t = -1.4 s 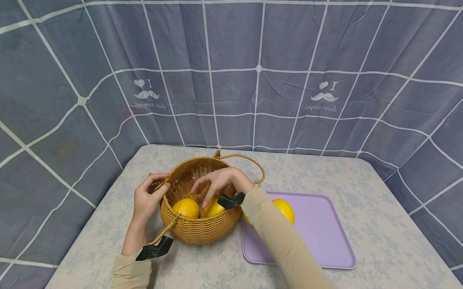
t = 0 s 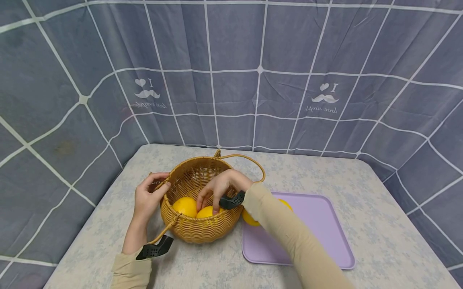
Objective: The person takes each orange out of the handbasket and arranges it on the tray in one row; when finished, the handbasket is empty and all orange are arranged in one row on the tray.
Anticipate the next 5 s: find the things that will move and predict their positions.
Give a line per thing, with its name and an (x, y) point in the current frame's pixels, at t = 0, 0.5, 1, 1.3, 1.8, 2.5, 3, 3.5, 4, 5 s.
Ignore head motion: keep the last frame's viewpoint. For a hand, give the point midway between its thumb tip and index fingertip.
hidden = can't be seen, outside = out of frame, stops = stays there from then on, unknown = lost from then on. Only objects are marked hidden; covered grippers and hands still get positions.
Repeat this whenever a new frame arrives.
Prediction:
yellow orange: (208, 214) (207, 213) (206, 212) (205, 212) (203, 210) (198, 205) (191, 187) (213, 159) (253, 164) (310, 195)
right hand: (203, 214) (200, 213) (199, 213) (198, 212) (197, 211) (194, 203) (188, 182) (214, 153) (254, 159) (314, 190)

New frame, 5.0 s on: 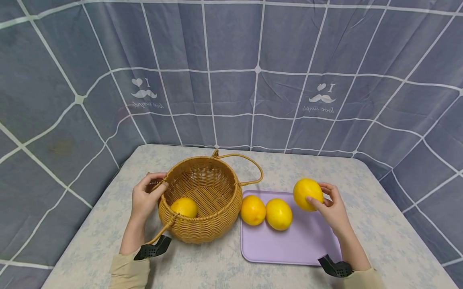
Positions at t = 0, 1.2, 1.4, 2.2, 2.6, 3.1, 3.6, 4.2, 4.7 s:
yellow orange: (307, 194) (307, 210) (307, 213) stops
right hand: (311, 190) (308, 204) (306, 206) (304, 208) stops

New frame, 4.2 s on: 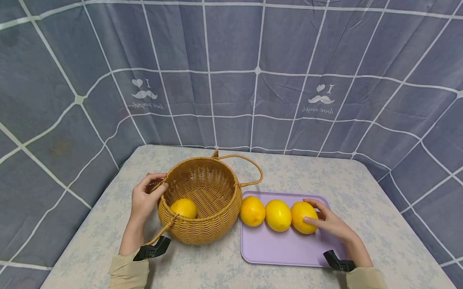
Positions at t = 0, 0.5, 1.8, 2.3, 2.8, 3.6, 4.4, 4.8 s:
yellow orange: (305, 218) (306, 217) (306, 217) (305, 218) (306, 219) (309, 218) (313, 217) (315, 217)

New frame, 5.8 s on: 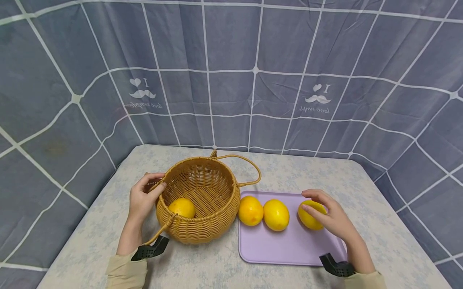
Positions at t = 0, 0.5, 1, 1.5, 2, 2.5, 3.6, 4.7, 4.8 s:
right hand: (302, 202) (293, 192) (263, 179) (223, 174) (194, 169) (178, 169) (173, 199) (173, 206) (173, 206)

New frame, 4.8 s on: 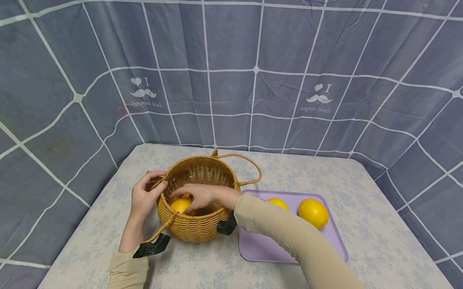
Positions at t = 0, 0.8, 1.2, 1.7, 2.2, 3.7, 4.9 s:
yellow orange: (182, 206) (184, 209) (184, 208) (184, 206) (189, 198) (274, 166) (339, 199)
right hand: (175, 205) (178, 209) (181, 209) (177, 206) (181, 198) (276, 162) (343, 193)

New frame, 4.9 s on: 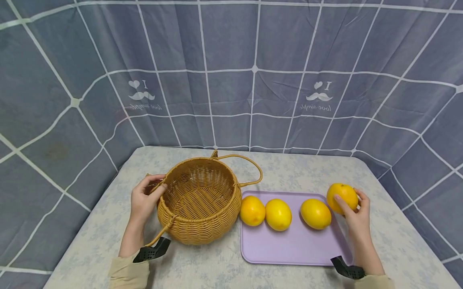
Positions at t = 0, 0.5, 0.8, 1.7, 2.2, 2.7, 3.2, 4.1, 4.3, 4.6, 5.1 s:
yellow orange: (341, 198) (339, 204) (337, 204) (329, 208) (331, 212) stops
right hand: (345, 192) (343, 195) (340, 196) (330, 201) (331, 204) (326, 201) (328, 202) stops

